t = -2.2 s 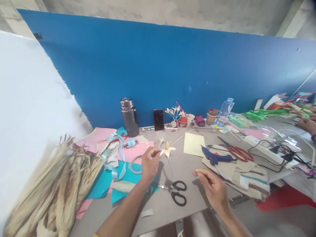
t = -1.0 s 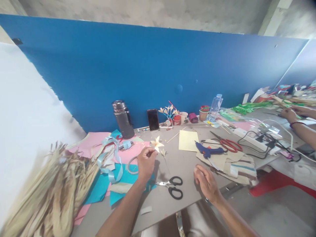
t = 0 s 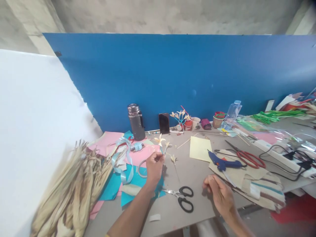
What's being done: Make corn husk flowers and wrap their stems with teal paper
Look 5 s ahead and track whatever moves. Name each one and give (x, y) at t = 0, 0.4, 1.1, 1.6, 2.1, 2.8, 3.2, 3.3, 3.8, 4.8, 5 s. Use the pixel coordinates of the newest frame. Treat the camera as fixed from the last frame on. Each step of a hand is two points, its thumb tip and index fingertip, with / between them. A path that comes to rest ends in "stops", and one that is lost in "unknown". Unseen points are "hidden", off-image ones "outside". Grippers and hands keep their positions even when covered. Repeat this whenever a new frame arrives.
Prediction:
corn husk flower with teal stem: (160, 142) (162, 147) (152, 136) (156, 135) (164, 147) (165, 145) (167, 144) (167, 143) (166, 142) (160, 138) (156, 138)
corn husk flower with bare wire stem: (173, 160) (173, 160) (173, 160) (174, 152) (180, 151) (182, 148) (181, 149) (181, 149) (181, 146) (179, 147) (179, 149)
left hand: (164, 156)/(164, 158) (165, 156)/(164, 159) (163, 153)/(161, 155) (166, 155)/(165, 156) (167, 158)/(168, 159) (168, 158)/(169, 160) (170, 160)/(170, 160) (169, 159)/(170, 160) (170, 159)/(169, 160) (166, 156)/(166, 156) (164, 156)/(164, 157)
right hand: (209, 177)/(205, 187) (201, 181)/(198, 183) (191, 170)/(190, 177) (178, 161)/(178, 164) (182, 153)/(181, 156) (180, 157)/(180, 159) (181, 157)/(180, 159) stops

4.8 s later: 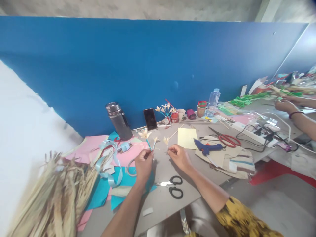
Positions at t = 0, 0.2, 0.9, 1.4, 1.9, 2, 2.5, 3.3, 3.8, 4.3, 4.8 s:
corn husk flower with teal stem: (146, 136) (142, 136) (165, 140) (179, 139) (172, 143) (172, 143) (171, 145) (169, 145) (167, 146) (166, 144) (165, 145)
corn husk flower with pale blue stem: (156, 141) (156, 141) (156, 141) (155, 142) (150, 136) (147, 137) (147, 134) (150, 132) (147, 133) (148, 131) (150, 131)
left hand: (154, 152)/(153, 153) (152, 153)/(152, 153) (160, 159)/(163, 159) (152, 157)/(152, 158) (150, 151)/(150, 152) (150, 151)/(150, 153) (150, 151)/(150, 153) (152, 152)/(152, 152) (152, 153)/(152, 154) (155, 152)/(153, 154) (156, 153)/(154, 155)
right hand: (169, 152)/(168, 151) (169, 152)/(169, 151) (165, 154)/(164, 154) (170, 150)/(172, 154) (167, 155)/(168, 158) (167, 156)/(168, 159) (166, 157)/(168, 160) (166, 158)/(168, 162) stops

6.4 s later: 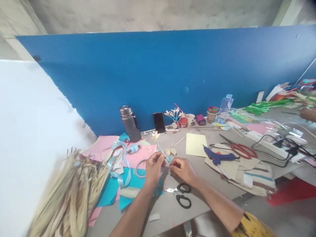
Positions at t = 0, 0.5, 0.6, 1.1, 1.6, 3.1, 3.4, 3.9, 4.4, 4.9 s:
corn husk flower with teal stem: (168, 154) (171, 149) (173, 151) (169, 153) (169, 154) (173, 146) (171, 149) (172, 159) (173, 160) (157, 150)
corn husk flower with pale blue stem: (157, 138) (155, 137) (155, 137) (154, 136) (154, 139) (158, 148) (157, 148) (155, 149) (155, 149) hidden
left hand: (164, 154)/(164, 157) (171, 161)/(171, 162) (172, 161)/(172, 163) (170, 160)/(170, 164) (163, 163)/(163, 167) (165, 161)/(164, 167) (171, 161)/(172, 158) (173, 161)/(174, 165) (173, 162)/(175, 166) (169, 157)/(168, 160)
right hand: (170, 167)/(171, 169) (172, 163)/(171, 166) (172, 162)/(171, 165) (171, 165)/(171, 167) (172, 167)/(176, 169) (177, 159)/(176, 162) (175, 159)/(174, 162) stops

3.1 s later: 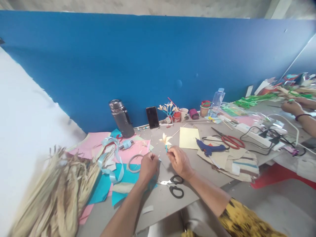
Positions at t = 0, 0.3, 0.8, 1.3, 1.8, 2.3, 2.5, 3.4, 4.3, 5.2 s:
corn husk flower with teal stem: (165, 141) (164, 144) (164, 153) (165, 154) (150, 145) (150, 142) (149, 142) (152, 144) (152, 147) (154, 149)
left hand: (158, 156)/(157, 161) (164, 155)/(165, 152) (165, 155)/(167, 159) (165, 156)/(167, 160) (162, 152)/(161, 154) (164, 154)/(165, 155) (163, 152)/(163, 153) (163, 152)/(163, 153) (160, 151)/(162, 155) (163, 155)/(162, 161)
right hand: (169, 153)/(169, 155) (168, 153)/(167, 156) (168, 155)/(166, 156) (168, 155)/(167, 157) (168, 156)/(167, 156) (166, 157)/(166, 161) (166, 158)/(166, 161) (164, 159)/(164, 162) (163, 163)/(165, 166) (170, 150)/(170, 153)

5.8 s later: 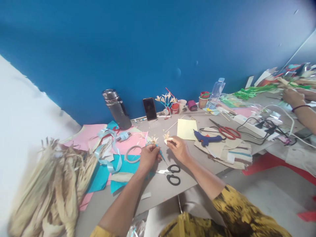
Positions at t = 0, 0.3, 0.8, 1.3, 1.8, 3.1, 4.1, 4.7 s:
corn husk flower with bare wire stem: (167, 138) (169, 135) (162, 139) (160, 142) (160, 143) (159, 142) (163, 133) (165, 136)
left hand: (161, 146)/(159, 152) (159, 146)/(159, 155) (160, 144)/(158, 144) (157, 145)/(157, 148) (155, 142)/(155, 149) (157, 145)/(156, 148) (151, 145)/(151, 144) (146, 143)/(144, 140)
right hand: (167, 142)/(165, 144) (166, 142)/(165, 144) (164, 145)/(163, 147) (163, 147)/(163, 149) (164, 146)/(164, 148) (165, 145)/(165, 148) (167, 142)/(168, 145) (168, 142)/(168, 142)

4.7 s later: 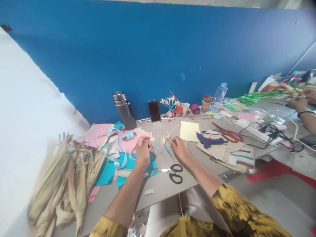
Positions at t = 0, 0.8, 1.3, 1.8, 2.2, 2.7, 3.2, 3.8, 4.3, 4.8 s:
black-handled scissors: (171, 171) (171, 171) (171, 171) (169, 173) (174, 171) (189, 166) (181, 167) (170, 168) (162, 173) (165, 170)
small flat corn husk piece: (125, 173) (125, 173) (125, 173) (125, 173) (125, 173) (125, 173) (125, 173) (152, 158) stops
left hand: (151, 142)/(149, 139) (151, 149)/(153, 146) (132, 160)/(133, 173) (133, 162)/(134, 166) (150, 165)/(148, 169) (144, 185)/(147, 176) (118, 187)/(126, 181) (112, 180)/(109, 180) (126, 175)/(125, 174) (123, 172)/(125, 174)
right hand: (171, 143)/(171, 143) (177, 147)/(177, 150) (172, 154)/(172, 158) (176, 174)/(176, 173) (178, 174)/(179, 172) (189, 175)/(184, 173) unknown

